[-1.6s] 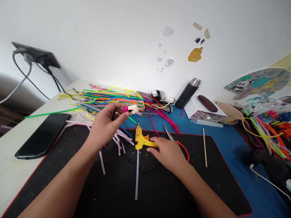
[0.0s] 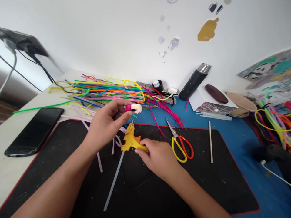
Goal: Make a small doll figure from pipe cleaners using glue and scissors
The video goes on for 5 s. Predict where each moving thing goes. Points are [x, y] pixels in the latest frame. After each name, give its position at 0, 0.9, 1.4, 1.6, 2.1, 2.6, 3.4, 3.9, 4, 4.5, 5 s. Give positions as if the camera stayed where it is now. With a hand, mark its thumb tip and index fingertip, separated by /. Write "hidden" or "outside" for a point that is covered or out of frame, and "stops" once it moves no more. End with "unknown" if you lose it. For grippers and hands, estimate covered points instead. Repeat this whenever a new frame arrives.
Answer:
pink and cream pipe cleaner doll: [134, 108] [136, 111] [137, 112] [138, 114] [143, 122] [146, 127] [146, 129] stops
black pipe cleaner: hidden hidden [124, 118] [125, 118] [132, 126] [137, 131] [139, 132] [140, 132] [140, 132] [139, 131] [137, 127]
left hand: [133, 112]/[131, 107] [136, 115]/[134, 109] [136, 116]/[135, 111] [136, 117]/[135, 112] [140, 125]/[142, 119] [139, 130]/[145, 124] [138, 131]/[147, 126] [139, 132]/[146, 126] [139, 131]/[146, 126] [143, 132]/[146, 126] [143, 130]/[146, 125]
right hand: [138, 150]/[141, 147] [145, 137]/[142, 137] [146, 136]/[143, 136] [146, 132]/[145, 134] [154, 127]/[154, 130] [153, 130]/[151, 132] [152, 131]/[150, 131] [152, 130]/[150, 131] [152, 130]/[150, 131] [153, 130]/[150, 130] [152, 131]/[148, 130]

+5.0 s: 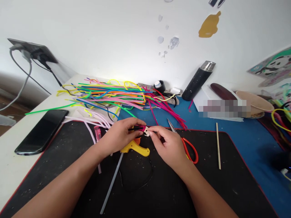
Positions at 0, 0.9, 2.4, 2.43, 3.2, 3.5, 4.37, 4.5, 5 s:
pink and cream pipe cleaner doll: [145, 130] [138, 132] [141, 136] [141, 136] [139, 125] [140, 125] [140, 126] [140, 126] [144, 128]
black pipe cleaner: [136, 128] [129, 125] [133, 128] [133, 128] [127, 120] [127, 120] [128, 121] [128, 120] [128, 123]
left hand: [142, 131]/[145, 126] [136, 130]/[142, 126] [139, 135]/[145, 132] [139, 135]/[145, 132] [138, 125]/[138, 121] [139, 125]/[139, 121] [139, 126]/[140, 121] [139, 126]/[140, 122] [142, 128]/[143, 122]
right hand: [151, 132]/[147, 131] [148, 140]/[142, 139] [147, 136]/[145, 135] [147, 136]/[145, 135] [153, 133]/[151, 133] [152, 134]/[150, 133] [155, 132]/[151, 132] [153, 133]/[150, 133] [150, 132]/[147, 128]

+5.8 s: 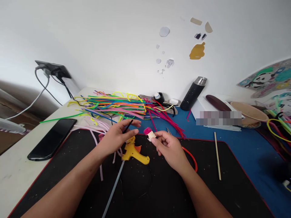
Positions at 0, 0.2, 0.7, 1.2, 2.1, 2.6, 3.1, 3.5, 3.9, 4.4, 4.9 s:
pink and cream pipe cleaner doll: [150, 134] [154, 130] [151, 135] [152, 134] [152, 132] stops
black pipe cleaner: [128, 126] [128, 124] [134, 128] [136, 129] [146, 137] [147, 139] [148, 140] [149, 143] [148, 140] stops
left hand: [141, 130]/[140, 125] [139, 126]/[139, 122] [139, 127]/[138, 134] [140, 129]/[142, 132] [144, 140]/[144, 141] [144, 141]/[145, 142] [144, 142]/[144, 143] [146, 145]/[144, 146] [145, 143]/[148, 140] [143, 139]/[144, 143] [143, 141]/[145, 145]
right hand: [151, 138]/[151, 138] [156, 133]/[157, 134] [154, 137]/[155, 138] [157, 137]/[157, 136] [151, 139]/[149, 140] [152, 142]/[149, 143] [153, 143]/[151, 145] [152, 143]/[152, 146] [153, 142]/[153, 146] [150, 141]/[149, 143] [149, 141]/[148, 144]

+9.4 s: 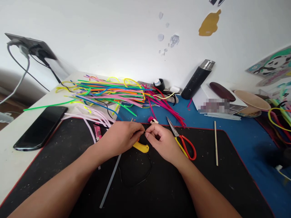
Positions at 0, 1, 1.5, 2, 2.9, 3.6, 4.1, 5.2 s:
black pipe cleaner: [145, 131] [145, 133] [145, 132] [146, 132] [146, 133] [145, 125] [145, 129] [143, 133]
right hand: [147, 134]/[146, 136] [146, 136]/[148, 137] [147, 135]/[147, 137] [146, 134]/[148, 136] [149, 135]/[152, 136] [151, 127]/[150, 129] [148, 131]/[147, 131] [147, 135]/[145, 136]

